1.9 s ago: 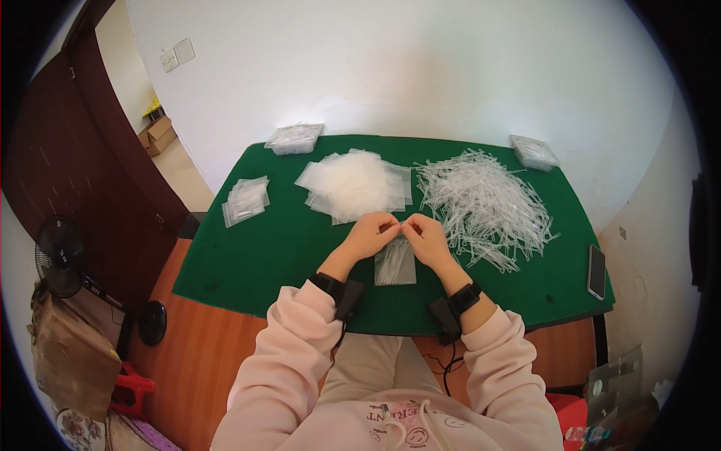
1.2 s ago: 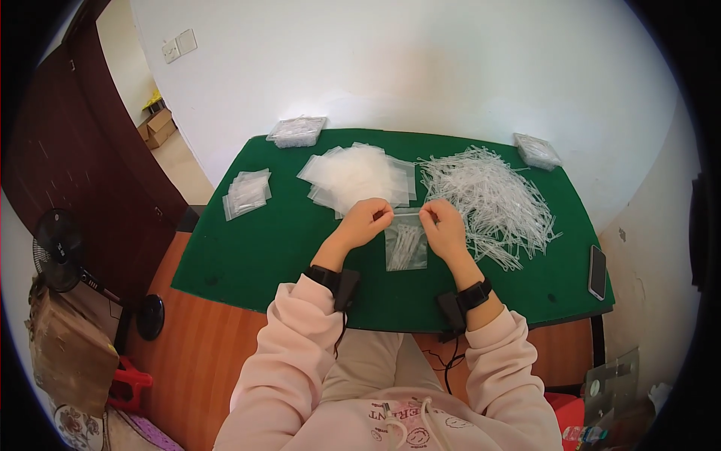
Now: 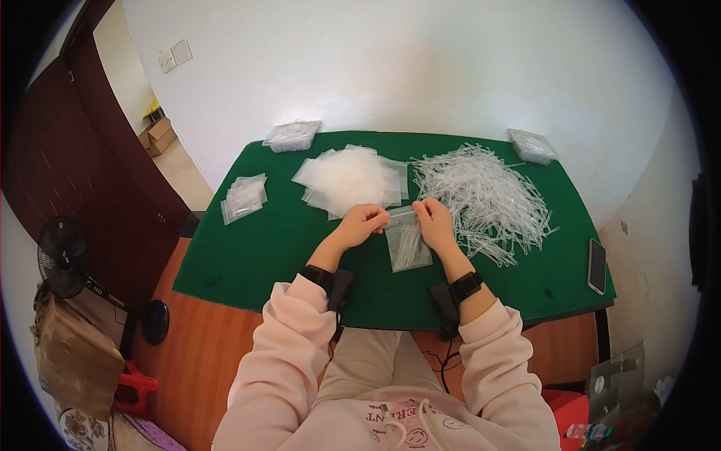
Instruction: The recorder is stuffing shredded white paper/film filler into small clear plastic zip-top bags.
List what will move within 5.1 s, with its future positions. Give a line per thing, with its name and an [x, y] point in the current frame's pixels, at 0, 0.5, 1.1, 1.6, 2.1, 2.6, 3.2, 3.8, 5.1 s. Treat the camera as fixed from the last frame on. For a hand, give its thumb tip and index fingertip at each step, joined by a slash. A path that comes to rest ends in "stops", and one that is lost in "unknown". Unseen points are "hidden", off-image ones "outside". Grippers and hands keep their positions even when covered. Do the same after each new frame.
clear zip bag filled with plastic strips: [407, 239] [402, 253] [390, 251] [389, 256] [394, 244] [400, 255] [394, 249] [388, 247] [392, 228]
left hand: [388, 216]/[387, 223] [394, 228]/[403, 221] [385, 225]/[387, 227] [386, 226]/[385, 233] [375, 223]/[372, 225] [388, 231]/[384, 228] [380, 229]/[375, 228] [378, 224]/[372, 224] [376, 211]/[375, 218]
right hand: [414, 205]/[420, 215] [403, 211]/[400, 227] [406, 208]/[402, 217] [393, 222]/[396, 227] [407, 218]/[410, 222] [401, 228]/[402, 227] [403, 226]/[406, 227] [404, 225]/[408, 225] [408, 219]/[408, 221]

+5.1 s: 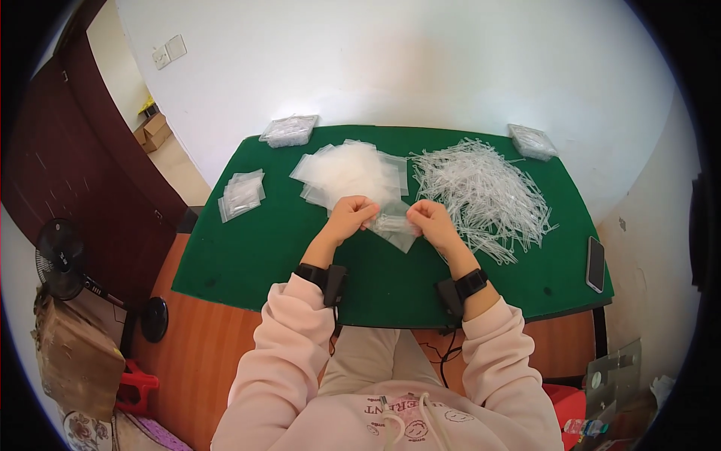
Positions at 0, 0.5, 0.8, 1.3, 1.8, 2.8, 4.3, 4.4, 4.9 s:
clear zip bag filled with plastic strips: [393, 224] [395, 202] [397, 201] [383, 199] [266, 198] [243, 197] stops
bunch of clear plastic strips: hidden hidden hidden hidden hidden [436, 244] [438, 251] [437, 251] [417, 202]
left hand: [376, 206]/[375, 212] [368, 193]/[372, 196] [368, 197]/[376, 192] [364, 192]/[366, 190] [252, 188]/[257, 191] [426, 222]/[423, 217] [424, 245]/[422, 235] [422, 246]/[420, 237] [409, 190]/[407, 185]
right hand: [408, 214]/[409, 215] [418, 202]/[421, 195] [425, 200]/[424, 195] [414, 202]/[413, 206] [400, 213]/[403, 219] [475, 179]/[472, 182] [488, 180]/[480, 183] [484, 182]/[476, 185] [441, 192]/[432, 198]

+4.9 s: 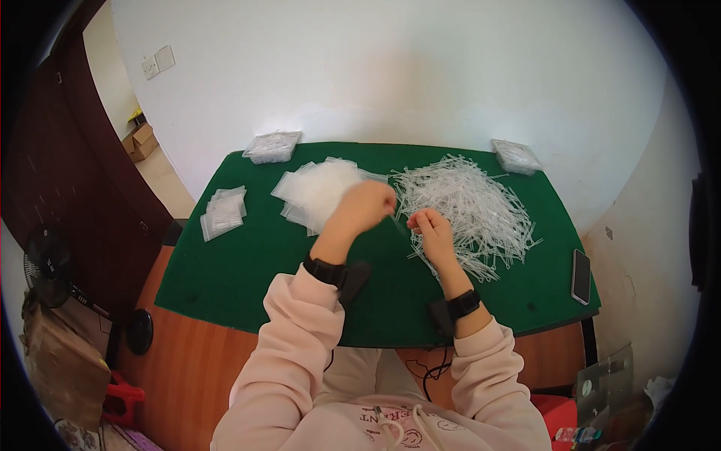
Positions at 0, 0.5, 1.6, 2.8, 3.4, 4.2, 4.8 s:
bunch of clear plastic strips: [397, 223] [408, 228] [442, 223] [453, 222] [450, 223] [446, 219] [454, 221]
left hand: [389, 211]/[387, 206] [405, 224]/[404, 218] [415, 242]/[407, 237] [421, 264]/[420, 253] [419, 251]/[419, 247] [432, 216]/[435, 207] [415, 232]/[405, 226]
right hand: [421, 212]/[412, 219] [410, 217]/[399, 219] [443, 206]/[432, 207] [466, 203]/[455, 207] [460, 202]/[450, 207] [454, 202]/[443, 203] [468, 202]/[461, 205]

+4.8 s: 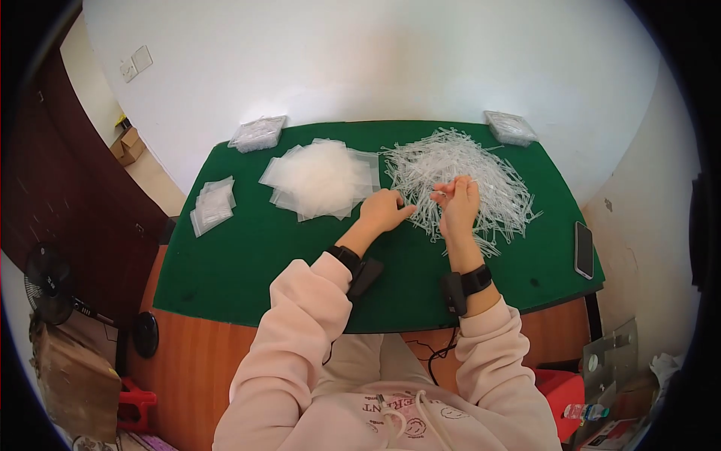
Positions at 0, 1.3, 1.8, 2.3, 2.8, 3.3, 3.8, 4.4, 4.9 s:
bunch of clear plastic strips: [449, 196] [436, 202] [448, 196] [457, 194] [460, 197] [441, 195] [455, 196] [449, 196] [444, 198]
left hand: [410, 209]/[399, 204] [432, 209]/[425, 206] [407, 233]/[407, 224] [405, 223]/[404, 217] [410, 208]/[407, 203] [425, 190]/[421, 181] [421, 218]/[408, 207] [414, 210]/[408, 209] [388, 154]/[388, 162]
right hand: [462, 176]/[455, 180] [438, 179]/[428, 186] [453, 176]/[442, 177] [467, 172]/[456, 173] [471, 175]/[463, 179] [444, 175]/[436, 179] [464, 175]/[456, 181] [454, 176]/[445, 183] [450, 176]/[440, 181]

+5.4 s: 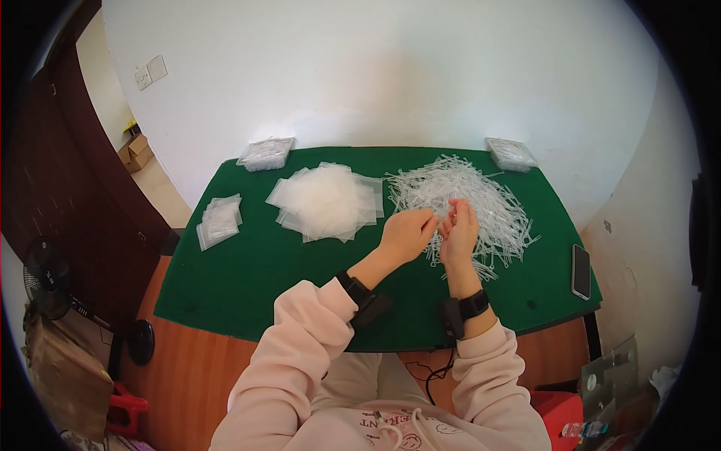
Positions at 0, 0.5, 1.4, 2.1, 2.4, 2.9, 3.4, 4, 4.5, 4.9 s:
bunch of clear plastic strips: [452, 221] [453, 220] [450, 220] [405, 240] [408, 241] [407, 243] [398, 250] [443, 227] [456, 223] [420, 235]
left hand: [436, 220]/[429, 223] [423, 246]/[415, 241] [405, 224]/[408, 222] [394, 240]/[392, 231] [401, 229]/[402, 209] [408, 228]/[410, 221] [385, 238]/[384, 232] [392, 241]/[386, 238] [413, 207]/[416, 205] [409, 243]/[409, 230]
right hand: [464, 201]/[454, 204] [469, 201]/[456, 204] [455, 203]/[447, 203] [400, 226]/[390, 229] [404, 224]/[398, 230] [396, 229]/[395, 241] [382, 237]/[388, 253] [445, 205]/[440, 213] [462, 204]/[452, 208] [418, 212]/[405, 218]

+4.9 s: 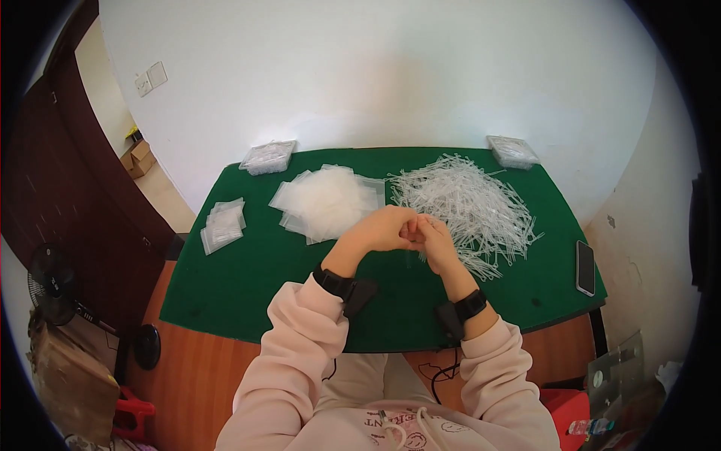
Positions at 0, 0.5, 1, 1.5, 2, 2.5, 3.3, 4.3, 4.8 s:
bunch of clear plastic strips: [422, 235] [450, 220] [483, 225] [427, 232] [381, 265] [390, 258] [395, 260] [437, 221] [432, 231]
empty clear zip bag: hidden hidden hidden hidden hidden [322, 245] [325, 239] [410, 265] [404, 266]
left hand: [412, 243]/[412, 231] [417, 233]/[409, 221] [426, 249]/[416, 245] [414, 235]/[407, 237] [317, 243]/[307, 223] [341, 272]/[328, 247] [318, 247]/[304, 233] [386, 252]/[388, 254] [387, 258]/[387, 254]
right hand: [420, 212]/[408, 218] [454, 198]/[440, 203] [504, 204]/[489, 206] [425, 209]/[417, 217] [369, 258]/[366, 264] [377, 246]/[376, 252] [381, 249]/[387, 257] [438, 205]/[429, 212] [424, 214]/[419, 218]

